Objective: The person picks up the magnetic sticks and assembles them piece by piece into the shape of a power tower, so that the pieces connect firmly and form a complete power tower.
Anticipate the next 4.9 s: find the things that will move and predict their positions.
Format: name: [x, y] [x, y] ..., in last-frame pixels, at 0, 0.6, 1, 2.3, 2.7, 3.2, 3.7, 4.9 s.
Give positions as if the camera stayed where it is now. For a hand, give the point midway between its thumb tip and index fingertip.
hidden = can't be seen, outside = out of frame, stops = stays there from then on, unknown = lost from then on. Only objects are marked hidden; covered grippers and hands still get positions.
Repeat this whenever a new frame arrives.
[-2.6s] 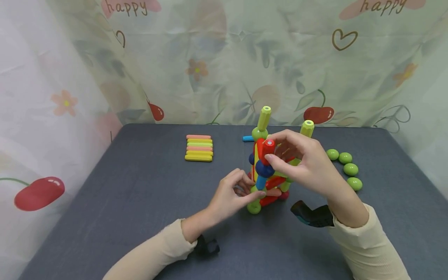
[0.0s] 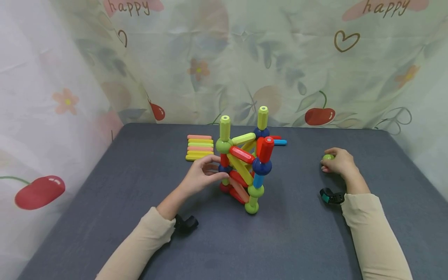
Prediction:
green magnetic ball: [328, 159] [305, 107] [280, 101] [279, 102] [279, 102] [279, 102] [279, 102] hidden
green magnetic ball: [358, 185] [358, 185] [358, 185] [358, 185] [353, 186] [318, 141] [285, 128] hidden
right hand: [319, 156] [303, 105] [278, 97] [344, 167] [340, 181] [315, 140] [285, 124] [344, 162]

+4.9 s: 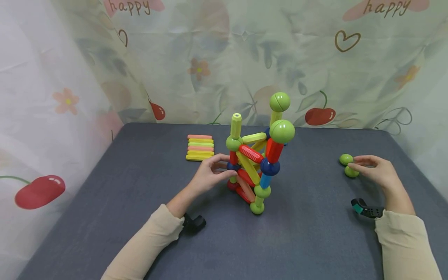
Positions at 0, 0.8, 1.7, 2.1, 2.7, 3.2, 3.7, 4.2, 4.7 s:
colorful magnetic tower: hidden [254, 167] [274, 170] stops
green magnetic ball: hidden [285, 131] [310, 128] [324, 127] stops
green magnetic ball: [351, 171] [335, 136] [291, 131] [262, 128] stops
long yellow magnetic stick: [197, 158] [197, 158] [197, 158] [197, 158] [197, 158] [197, 158] [197, 158] [200, 160] [233, 133]
right hand: [344, 162] [331, 133] unknown

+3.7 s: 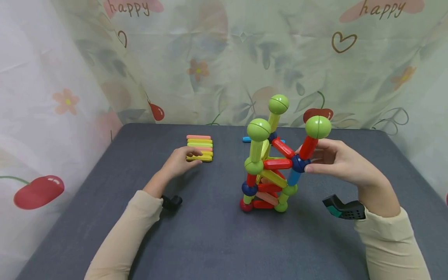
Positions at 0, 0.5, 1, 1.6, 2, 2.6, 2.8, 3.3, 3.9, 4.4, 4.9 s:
colorful magnetic tower: [273, 167] [273, 167] [273, 166] [273, 167] [273, 167] [274, 167] [274, 167] [273, 166] [269, 163] [264, 161] [263, 160]
green magnetic ball: [279, 104] [278, 104] [278, 104] [280, 105] [282, 105] [287, 106] [287, 107] [282, 104] [266, 101] [254, 101] [254, 101]
green magnetic ball: [318, 127] [317, 127] [318, 127] [318, 128] [318, 128] [318, 128] [317, 128] [317, 128] [307, 115] [296, 104] [295, 105]
green magnetic ball: [258, 130] [258, 130] [258, 130] [258, 131] [257, 131] [257, 131] [257, 131] [256, 131] [259, 132] [271, 134] [271, 134]
long yellow magnetic stick: [199, 159] [199, 160] [232, 132] [265, 121] [267, 122] [270, 129] [269, 130] [270, 133] [263, 118] [257, 132] [258, 132]
left hand: [204, 159] [196, 161] [230, 141] [257, 140] [258, 141] [260, 143] [260, 143] [259, 144] [255, 143] [250, 148] [215, 140]
right hand: [298, 159] [297, 159] [297, 159] [297, 159] [297, 159] [296, 156] [293, 152] [281, 151] [284, 150] [282, 140] [291, 145]

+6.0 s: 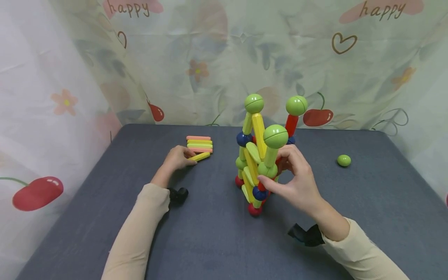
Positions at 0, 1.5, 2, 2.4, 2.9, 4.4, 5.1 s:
green magnetic ball: [254, 103] [240, 120] [240, 120] [247, 120] [269, 129] [278, 134] [279, 134]
green magnetic ball: [296, 106] [279, 103] [274, 100] [262, 93] [241, 101] [241, 106] [241, 106]
green magnetic ball: [276, 136] [293, 139] [295, 136] [301, 120] [294, 105] stops
long yellow magnetic stick: [260, 135] [261, 146] [261, 145] [270, 138] [280, 138] hidden hidden
long yellow magnetic stick: [199, 157] [258, 121] [260, 123] [257, 115] [251, 133] [254, 137] [254, 137]
long pink magnetic stick: [201, 150] [201, 150] [201, 150] [201, 150] [201, 150] [201, 151] [216, 133]
left hand: [198, 157] [246, 134] [244, 134] [244, 138] [248, 155] [193, 148] [212, 140]
right hand: [264, 168] [274, 165] [277, 161] [286, 151] [286, 141] [266, 166] [266, 165]

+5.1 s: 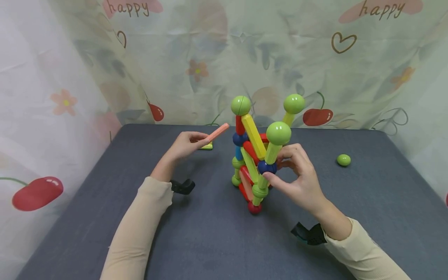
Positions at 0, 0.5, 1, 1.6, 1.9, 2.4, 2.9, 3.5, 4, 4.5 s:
colorful magnetic tower: [258, 159] [258, 158] [258, 158] [258, 158] [258, 156] [256, 154] [255, 154] [250, 155] stops
green magnetic ball: [279, 133] [278, 133] [278, 133] [283, 133] [293, 125] [292, 120] [290, 120] [284, 121] stops
green magnetic ball: [241, 106] [241, 106] [241, 106] [239, 109] [238, 115] [237, 118] [235, 118] [228, 119] stops
green magnetic ball: [294, 103] [294, 104] [294, 104] [289, 102] [276, 95] [269, 94] [267, 93] [262, 94] stops
long yellow magnetic stick: hidden hidden hidden hidden [273, 128] [271, 125] [269, 125] [265, 125] stops
long pink magnetic stick: [216, 133] [250, 97] [259, 109] [256, 110] [252, 111] [255, 117] [253, 117] [249, 117] stops
left hand: [212, 139] [237, 121] [244, 125] [246, 126] [242, 131] [243, 132] [238, 130] [227, 143] stops
right hand: [266, 165] [267, 165] [267, 165] [270, 162] [278, 156] [280, 151] [277, 152] [277, 138] [278, 143] [281, 146]

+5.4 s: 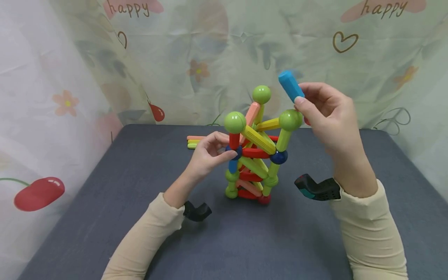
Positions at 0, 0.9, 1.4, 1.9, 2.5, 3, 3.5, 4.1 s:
colorful magnetic tower: [255, 156] [262, 158] [256, 156] [230, 152] [244, 159] [256, 162] stops
green magnetic ball: [290, 120] [297, 116] [288, 118] [235, 100] [269, 127] [284, 142] [276, 140] [276, 140]
green magnetic ball: [234, 122] [246, 128] [234, 125] [189, 113] [212, 121] [237, 116] [237, 110] [240, 109]
green magnetic ball: [261, 94] [260, 95] [255, 94] [224, 91] [259, 97] [291, 106] [284, 105] [290, 105]
long yellow magnetic stick: [259, 140] [269, 142] [260, 141] [217, 128] [238, 144] [254, 146] [251, 142] [252, 141]
long pink magnetic stick: [251, 117] [255, 115] [248, 117] [217, 115] [242, 121] [266, 125] stops
short blue magnetic stick: [292, 87] [279, 103] [270, 105] [227, 93] [263, 110] [288, 122] [280, 120] [283, 121]
short red magnetic stick: hidden hidden hidden [272, 139] [277, 140] hidden hidden [280, 74]
left hand: [231, 148] [239, 154] [233, 151] [205, 139] [221, 145] [237, 139] stops
right hand: [293, 97] [282, 108] [288, 97] [274, 129] [275, 141] unknown

